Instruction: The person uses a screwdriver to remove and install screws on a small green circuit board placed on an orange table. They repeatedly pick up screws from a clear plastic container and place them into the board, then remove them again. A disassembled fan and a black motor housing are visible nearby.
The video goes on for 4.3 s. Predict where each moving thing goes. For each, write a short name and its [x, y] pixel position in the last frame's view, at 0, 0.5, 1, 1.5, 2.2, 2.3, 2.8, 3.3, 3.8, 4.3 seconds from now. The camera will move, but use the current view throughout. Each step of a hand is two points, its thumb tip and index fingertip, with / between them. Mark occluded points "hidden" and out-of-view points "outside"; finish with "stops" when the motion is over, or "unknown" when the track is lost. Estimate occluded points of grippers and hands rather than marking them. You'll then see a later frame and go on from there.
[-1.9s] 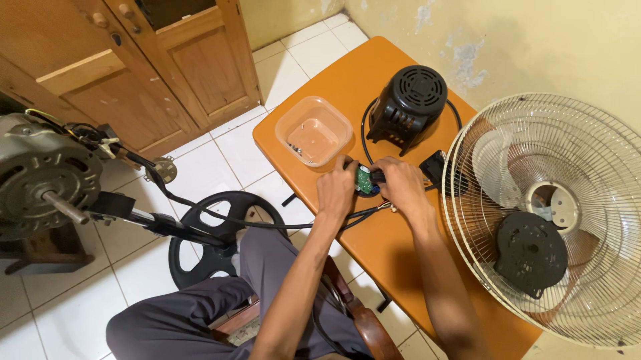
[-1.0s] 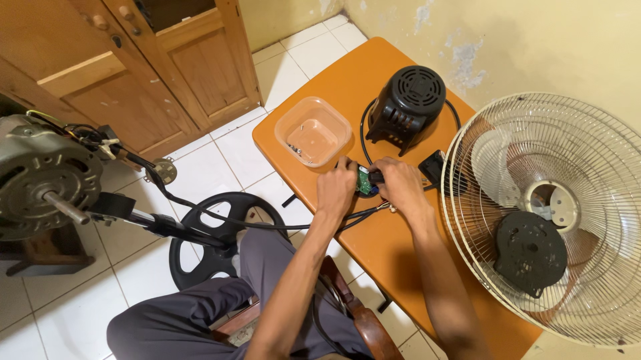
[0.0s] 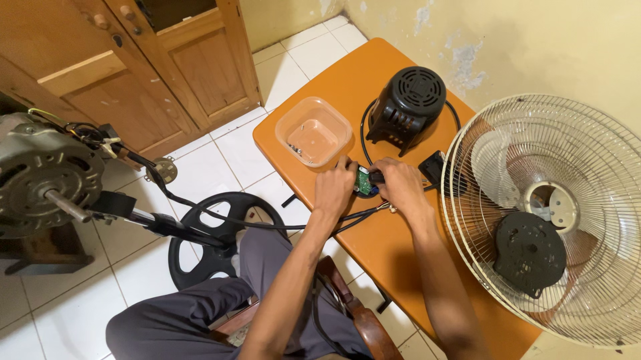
black-handled screwdriver: [378, 177] [378, 177] [377, 176] [377, 175] [378, 144] [380, 142] [373, 146] stops
left hand: [347, 175]/[350, 166] [344, 175]/[347, 169] [343, 180]/[348, 165] [344, 182]/[350, 165] [343, 180]/[350, 165] [344, 178]/[346, 165] [348, 178]/[348, 169] [349, 178]/[348, 170] [365, 189]/[360, 182] [371, 200]/[364, 183]
right hand: [383, 185]/[374, 170] [382, 186]/[374, 169] [382, 185]/[374, 170] [381, 184]/[374, 171] [373, 139]/[374, 135] [375, 137]/[377, 135] [366, 144]/[369, 139] stops

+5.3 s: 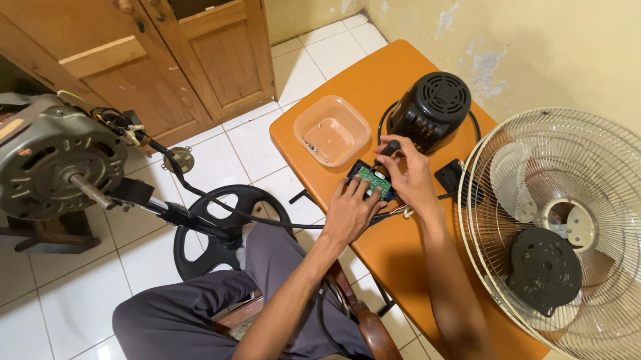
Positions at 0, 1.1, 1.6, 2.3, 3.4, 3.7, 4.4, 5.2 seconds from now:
left hand: [385, 203]/[377, 188] [384, 202]/[376, 188] [382, 202]/[376, 190] [369, 201]/[376, 190] [367, 201]/[376, 192] [366, 201]/[376, 192] [368, 201]/[375, 192] [361, 195]/[358, 182]
right hand: [380, 156]/[384, 139] [390, 151]/[390, 136] [377, 152]/[388, 137] [387, 159]/[385, 138] [385, 155]/[389, 134] [389, 154]/[391, 138] [381, 159]/[390, 147] [377, 157]/[396, 150]

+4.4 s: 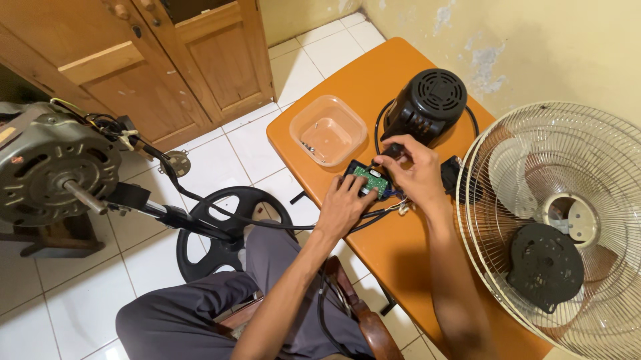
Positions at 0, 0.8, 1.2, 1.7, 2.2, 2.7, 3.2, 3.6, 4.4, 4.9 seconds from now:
left hand: [367, 201]/[373, 191] [359, 195]/[356, 182] [357, 193]/[361, 183] [359, 195]/[358, 175] [359, 195]/[355, 178] [360, 195]/[356, 178] [357, 196]/[354, 179] [357, 197]/[354, 178] [352, 185]/[351, 177] [354, 182]/[351, 169]
right hand: [377, 158]/[386, 146] [374, 156]/[392, 149] [382, 168]/[383, 160] [385, 172]/[382, 149] [384, 162]/[394, 133] [379, 160]/[375, 151] [365, 173]/[366, 165] [368, 165]/[369, 161] [375, 171]/[376, 166] [372, 178]/[372, 173]

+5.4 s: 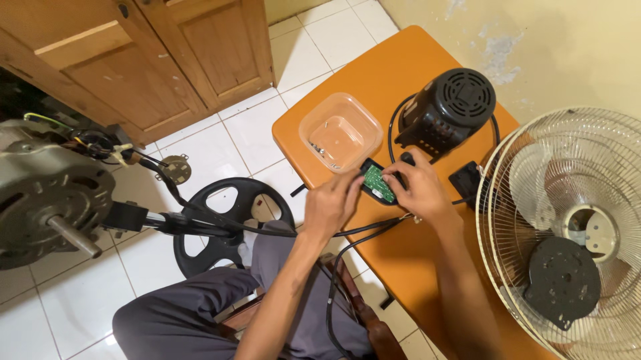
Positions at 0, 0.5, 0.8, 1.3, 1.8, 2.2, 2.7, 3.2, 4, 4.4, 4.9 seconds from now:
black-handled screwdriver: [408, 160] [374, 132] [369, 134] [373, 136] [366, 143] [359, 142] [354, 143] [354, 144] [353, 140] stops
clear plastic container: [340, 133] [341, 138] [345, 134] [348, 141] [354, 145] [357, 143] [359, 143] [359, 144] [357, 141] stops
left hand: [363, 180]/[356, 170] [321, 150]/[321, 151] [316, 149]/[316, 141] [316, 156]/[318, 148] [320, 157]/[323, 158] [324, 157]/[327, 154] [328, 158]/[325, 139] [328, 159]/[327, 143] [328, 158]/[329, 157] [326, 159]/[321, 138] [325, 159]/[320, 138]
right hand: [386, 178]/[387, 174] [357, 149]/[356, 143] [353, 149]/[353, 144] [354, 148]/[355, 144] [350, 156]/[342, 148] [340, 156]/[340, 155] [331, 160]/[336, 155] [335, 164]/[337, 156] [333, 161]/[337, 154] [332, 170]/[342, 157] [346, 157]/[341, 152]

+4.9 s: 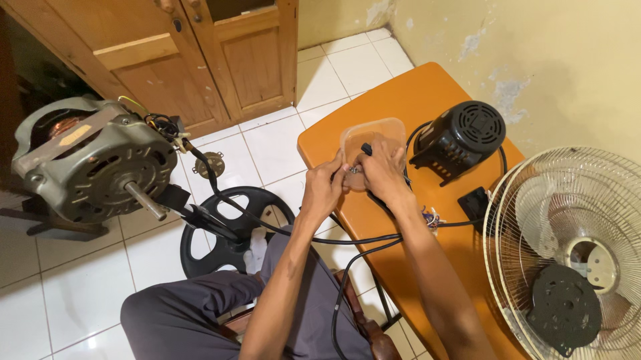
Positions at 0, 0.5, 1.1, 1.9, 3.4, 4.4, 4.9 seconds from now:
black-handled screwdriver: [371, 152] [370, 153] [380, 149] [427, 149] [455, 167] [425, 170] [448, 170]
green circuit board in black casing: [390, 199] [390, 199] [390, 199] [390, 199] [402, 196] stops
clear plastic container: [373, 154] [372, 154] [365, 143] [363, 137] stops
left hand: [347, 167]/[343, 149] [347, 166]/[343, 148] [341, 154]/[332, 139] [388, 161]/[390, 149] [384, 189]/[391, 175] [388, 193]/[387, 187] [383, 194]/[388, 178]
right hand: [363, 169]/[358, 165] [362, 169]/[357, 166] [364, 164]/[361, 162] [397, 157]/[399, 154] [442, 164]/[448, 146] [418, 168]/[425, 162] [440, 162]/[438, 155]

